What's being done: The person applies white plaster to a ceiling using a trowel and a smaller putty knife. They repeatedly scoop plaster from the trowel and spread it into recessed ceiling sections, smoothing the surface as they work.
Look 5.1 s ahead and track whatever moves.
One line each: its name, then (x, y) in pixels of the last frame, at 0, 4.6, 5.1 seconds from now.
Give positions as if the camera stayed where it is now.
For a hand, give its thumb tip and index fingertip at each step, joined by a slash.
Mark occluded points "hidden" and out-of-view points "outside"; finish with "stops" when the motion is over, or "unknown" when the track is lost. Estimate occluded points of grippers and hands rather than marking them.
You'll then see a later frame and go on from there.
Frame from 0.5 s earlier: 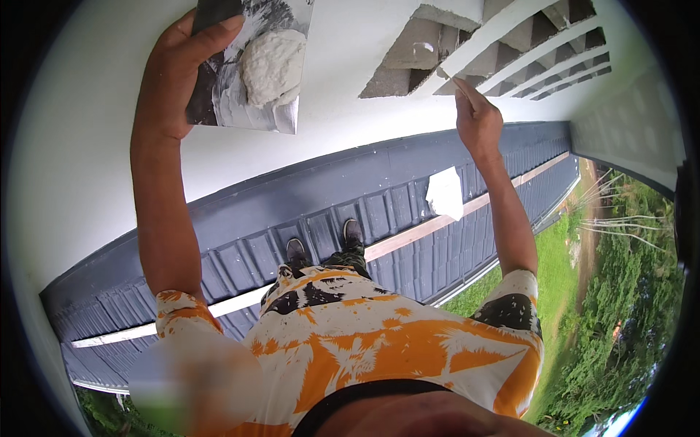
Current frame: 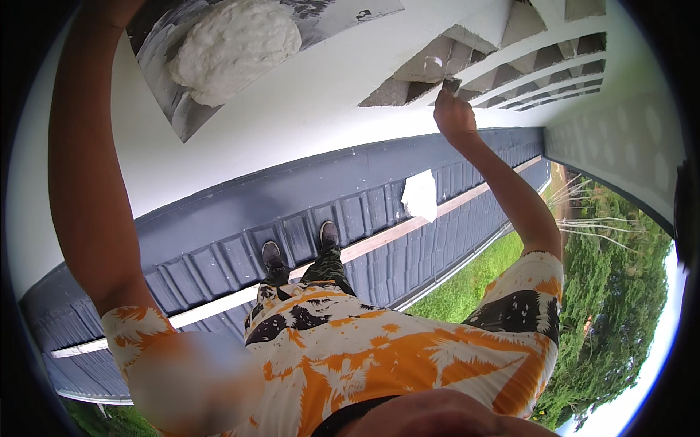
small putty knife: (450, 87) (472, 56) (451, 58)
right hand: (445, 99)/(447, 94) (471, 63)/(473, 72) (448, 62)/(446, 69)

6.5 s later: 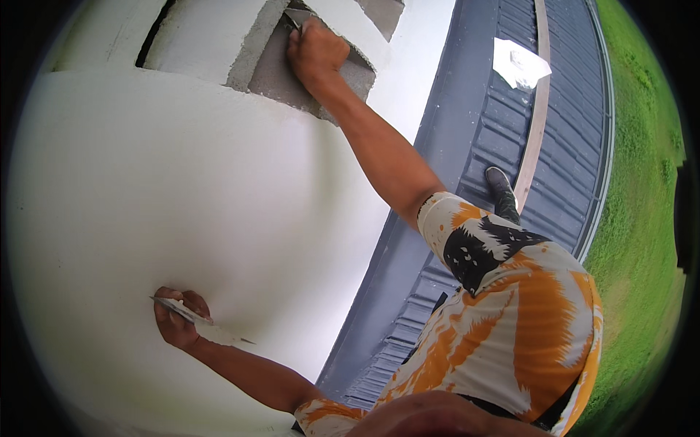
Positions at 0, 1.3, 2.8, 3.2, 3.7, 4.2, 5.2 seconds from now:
wide metal trowel with plaster: (197, 317) (197, 323) (221, 307) (403, 275) (451, 240) (467, 217) (381, 203)
small putty knife: (299, 20) (334, 31) (350, 27) (331, 23) (346, 25) (321, 8) (427, 146)
left hand: (166, 302)/(174, 291) (164, 310)/(176, 296) (193, 295)/(198, 280) (378, 275)/(388, 265) (434, 248)/(432, 233) (452, 228)/(447, 215) (371, 226)/(360, 219)
right hand: (294, 37)/(306, 36) (333, 39)/(346, 47) (359, 21)/(358, 21) (341, 12)/(343, 10) (345, 18)/(354, 15) (320, 1)/outside (428, 131)/(434, 134)

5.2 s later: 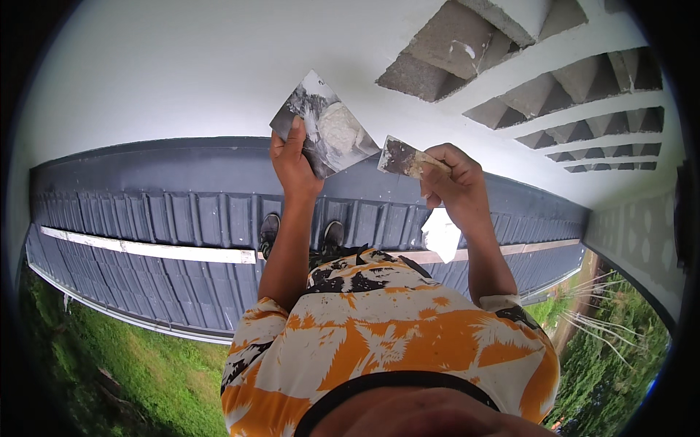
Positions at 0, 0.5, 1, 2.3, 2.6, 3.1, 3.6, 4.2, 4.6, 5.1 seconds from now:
wide metal trowel with plaster: (325, 126) (326, 118) (298, 230) (302, 249) (302, 246) (302, 235) (301, 231) (317, 189) (364, 134) (354, 137)
small putty knife: (410, 161) (433, 116) (489, 80) (508, 49) (507, 59) (513, 69) (521, 67) (507, 101) (407, 179) (401, 167)
left hand: (298, 122)/(300, 108) (296, 119)/(295, 108) (282, 226)/(283, 222) (288, 247)/(294, 242) (288, 246)/(293, 241) (287, 233)/(292, 228) (286, 230)/(290, 223) (301, 184)/(308, 175) (345, 120)/(348, 112) (339, 116)/(345, 112)
right hand: (426, 160)/(422, 166) (450, 123)/(447, 123) (488, 87)/(488, 73) (513, 68)/(513, 63) (509, 73)/(510, 69) (517, 85)/(508, 62) (535, 90)/(521, 65) (528, 125)/(512, 100) (440, 195)/(413, 178) (440, 178)/(407, 164)

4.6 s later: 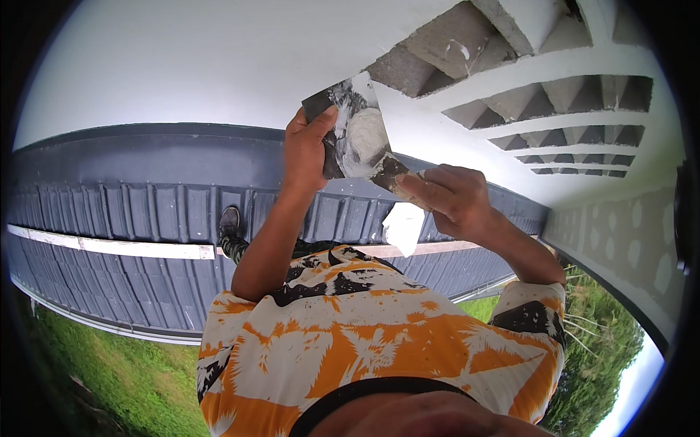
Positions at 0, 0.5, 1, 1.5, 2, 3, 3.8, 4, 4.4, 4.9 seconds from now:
wide metal trowel with plaster: (350, 127) (340, 130) (326, 118) (336, 109) (324, 103) (262, 236) (261, 240) (259, 238) (258, 242) (250, 239)
small putty knife: (398, 179) (393, 165) (401, 138) (400, 151) (453, 96) (511, 63) (502, 63) (504, 52) (503, 61) (507, 73)
left hand: (331, 110)/(334, 102) (325, 105)/(331, 101) (307, 105)/(315, 101) (310, 94)/(313, 87) (297, 92)/(300, 82) (246, 233)/(251, 227) (246, 237)/(252, 231) (246, 236)/(251, 230) (244, 240)/(249, 234) (238, 237)/(243, 229)
right hand: (430, 197)/(408, 179) (432, 179)/(402, 164) (423, 161)/(403, 138) (438, 169)/(414, 150) (480, 120)/(461, 95) (511, 76)/(513, 72) (505, 78)/(505, 68) (502, 68)/(504, 67) (506, 78)/(507, 68) (504, 93)/(505, 73)

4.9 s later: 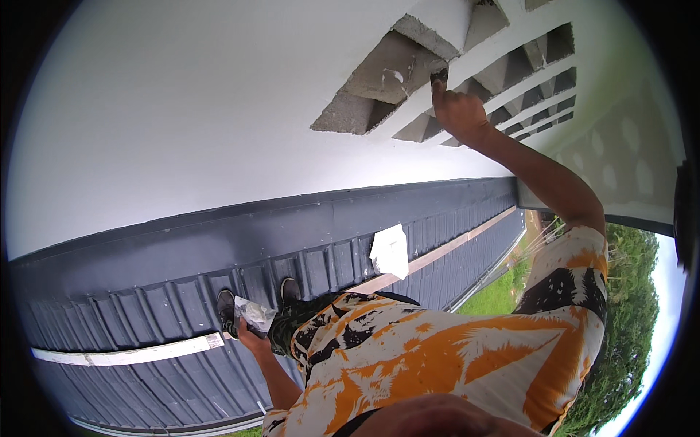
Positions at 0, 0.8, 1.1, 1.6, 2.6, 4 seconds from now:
wide metal trowel with plaster: (254, 316) (249, 315) (249, 317) (243, 308) (248, 299) hidden
small putty knife: (440, 80) (418, 61) (417, 89) (414, 89) (436, 84) (408, 110)
left hand: (241, 318)/(243, 309) (239, 319)/(240, 309) (237, 320)/(239, 310) (230, 311)/(234, 300) (233, 301)/(237, 291) unknown
right hand: (443, 99)/(438, 81) (420, 80)/(418, 63) (417, 103)/(415, 88) (410, 103)/(410, 94) (433, 109)/(433, 88) (406, 120)/(401, 119)

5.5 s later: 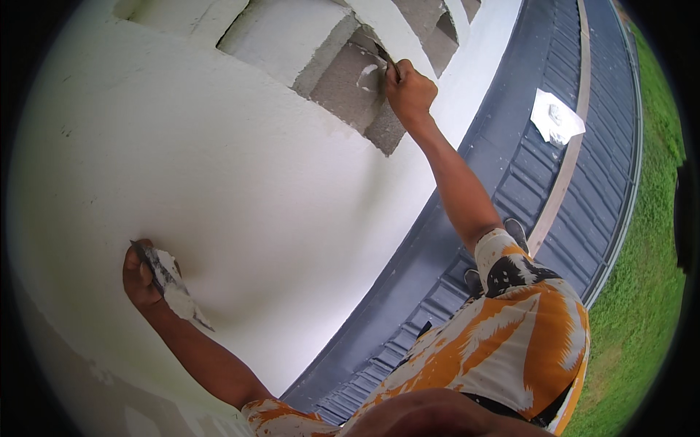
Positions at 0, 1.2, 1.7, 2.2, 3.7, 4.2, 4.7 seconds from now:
wide metal trowel with plaster: (171, 284) (182, 275) stops
small putty knife: (388, 59) (402, 53) (389, 36) (397, 44) outside (390, 11) (391, 4)
left hand: (137, 268)/(146, 245) (137, 255)/(148, 239) (136, 255)/(148, 238) (131, 248)/(148, 237) (137, 253)/(150, 238) stops
right hand: (390, 67)/(398, 72) (408, 50)/(417, 56) (394, 36)/(407, 38) (403, 45)/(408, 44) outside (400, 4)/(401, 9) (402, 2)/(403, 5)

